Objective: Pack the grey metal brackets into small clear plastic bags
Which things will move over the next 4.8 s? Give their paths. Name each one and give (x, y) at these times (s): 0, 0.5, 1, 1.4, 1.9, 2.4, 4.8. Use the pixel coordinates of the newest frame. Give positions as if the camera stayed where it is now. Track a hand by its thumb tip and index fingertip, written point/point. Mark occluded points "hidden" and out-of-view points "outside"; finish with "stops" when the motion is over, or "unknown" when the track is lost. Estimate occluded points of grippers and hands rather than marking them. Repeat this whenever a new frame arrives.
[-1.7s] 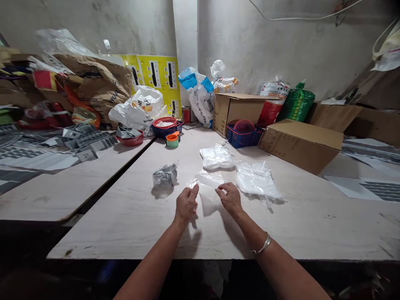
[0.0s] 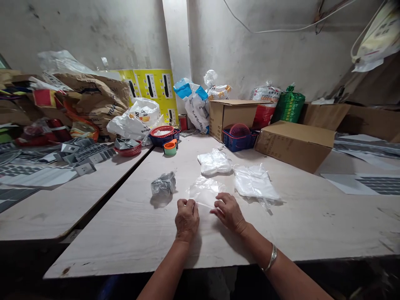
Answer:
small clear plastic bag: (204, 194) (189, 215) (191, 212) (194, 211) (196, 206) (203, 195) hidden
small clear plastic bag: (211, 188) (213, 191) (223, 188) stops
left hand: (194, 203)/(195, 203) (173, 207)/(175, 208) (177, 205)/(178, 208) (185, 205)/(185, 209) (192, 206)/(191, 213) (194, 198)/(193, 199) (104, 188)/(105, 191)
right hand: (212, 209)/(214, 206) (217, 203)/(216, 197) (218, 200)/(225, 197) (204, 217)/(211, 202) (211, 214)/(212, 208) (220, 197)/(219, 195) unknown

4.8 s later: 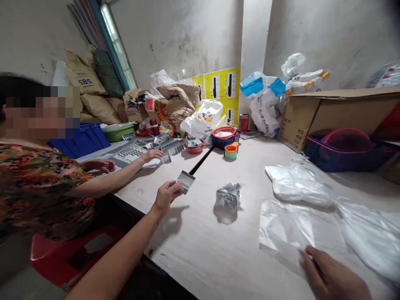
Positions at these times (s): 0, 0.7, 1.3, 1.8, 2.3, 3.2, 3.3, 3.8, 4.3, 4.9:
small clear plastic bag: hidden (283, 231) (289, 226) (305, 235) (302, 244) (293, 247) (290, 249) (293, 250) (281, 257) (305, 272)
grey metal brackets: (185, 182) (306, 298) (285, 262) (290, 256) (302, 259) (304, 262) (299, 260) (300, 258) (289, 267) (305, 272)
left hand: (181, 181)/(180, 183) (297, 270)/(298, 288) (278, 239)/(280, 254) (284, 240)/(285, 245) (309, 259)/(302, 268) (277, 266)/(274, 261) (280, 273)/(277, 264) (290, 267)/(294, 266) (286, 260)/(291, 259) (288, 265)/(296, 260)

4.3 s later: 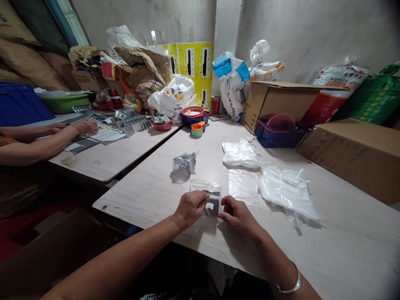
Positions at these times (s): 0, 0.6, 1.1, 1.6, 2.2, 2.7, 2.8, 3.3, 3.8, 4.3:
small clear plastic bag: (208, 198) (214, 201) (218, 207) (217, 205) (216, 206) (217, 206) (217, 206) (217, 203) (215, 208) (203, 175)
grey metal brackets: (211, 203) (214, 201) (217, 209) (216, 205) (216, 206) (217, 207) (217, 206) (217, 204) (215, 208) (203, 175)
left hand: (209, 199)/(213, 198) (207, 200)/(214, 197) (206, 198)/(204, 197) (211, 214)/(215, 211) (212, 221)/(219, 218) (212, 223)/(219, 218) (213, 225)/(219, 218) (212, 211)/(218, 214) (211, 209)/(214, 206) (179, 168)/(173, 159)
right hand: (222, 214)/(223, 209) (225, 194)/(230, 197) (235, 196)/(233, 196) (224, 216)/(219, 217) (219, 220)/(213, 210) (222, 219)/(216, 213) (220, 222)/(215, 212) (221, 212)/(218, 215) (219, 202)/(219, 205) (211, 176)/(211, 180)

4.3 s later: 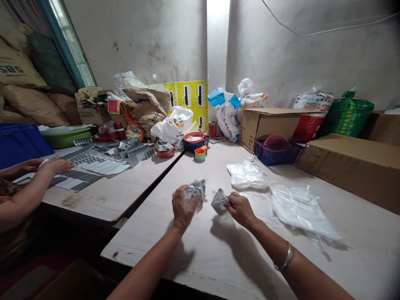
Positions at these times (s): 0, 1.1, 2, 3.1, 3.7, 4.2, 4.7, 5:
small clear plastic bag: (219, 202) (205, 192) hidden hidden hidden hidden hidden hidden
small clear plastic bag: (258, 203) (258, 203) (256, 202) (246, 208) (247, 211) (245, 207) (245, 205) (246, 203)
grey metal brackets: (219, 202) (205, 192) hidden hidden hidden hidden hidden hidden
right hand: (228, 203)/(228, 207) (203, 202)/(201, 196) (252, 216)/(252, 214) (254, 213)/(252, 216) (259, 210)/(255, 212) (254, 219)/(255, 216) (259, 214)/(256, 215) (254, 216)/(253, 216)

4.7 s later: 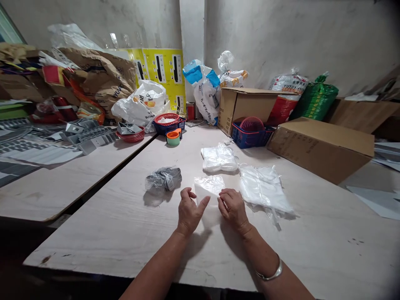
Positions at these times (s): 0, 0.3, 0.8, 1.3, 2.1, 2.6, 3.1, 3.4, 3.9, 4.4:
left hand: (207, 198)/(194, 190) (205, 203)/(201, 193) (202, 202)/(205, 203) (196, 204)/(203, 199) (197, 200)/(201, 201) (196, 203)/(202, 200) (194, 202)/(199, 199) (195, 202)/(201, 198) (196, 202)/(201, 202) (196, 202)/(201, 204)
right hand: (221, 199)/(219, 200) (216, 201)/(215, 202) (220, 203)/(218, 200) (229, 199)/(226, 196) (221, 203)/(221, 197) (222, 200)/(219, 201) (217, 204)/(211, 205) (219, 201)/(212, 197) (220, 201)/(212, 192) (218, 207)/(214, 204)

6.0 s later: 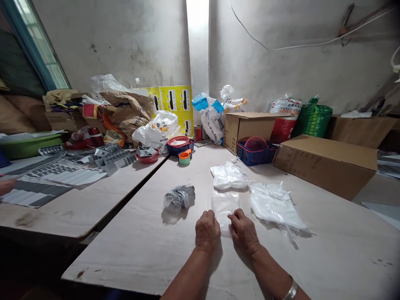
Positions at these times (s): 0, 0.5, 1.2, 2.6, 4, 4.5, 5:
right hand: (237, 224)/(228, 218) (237, 224)/(227, 218) (239, 222)/(231, 219) (240, 218)/(237, 215) (237, 214)/(234, 211) (232, 218)/(233, 212) (268, 216)/(264, 202)

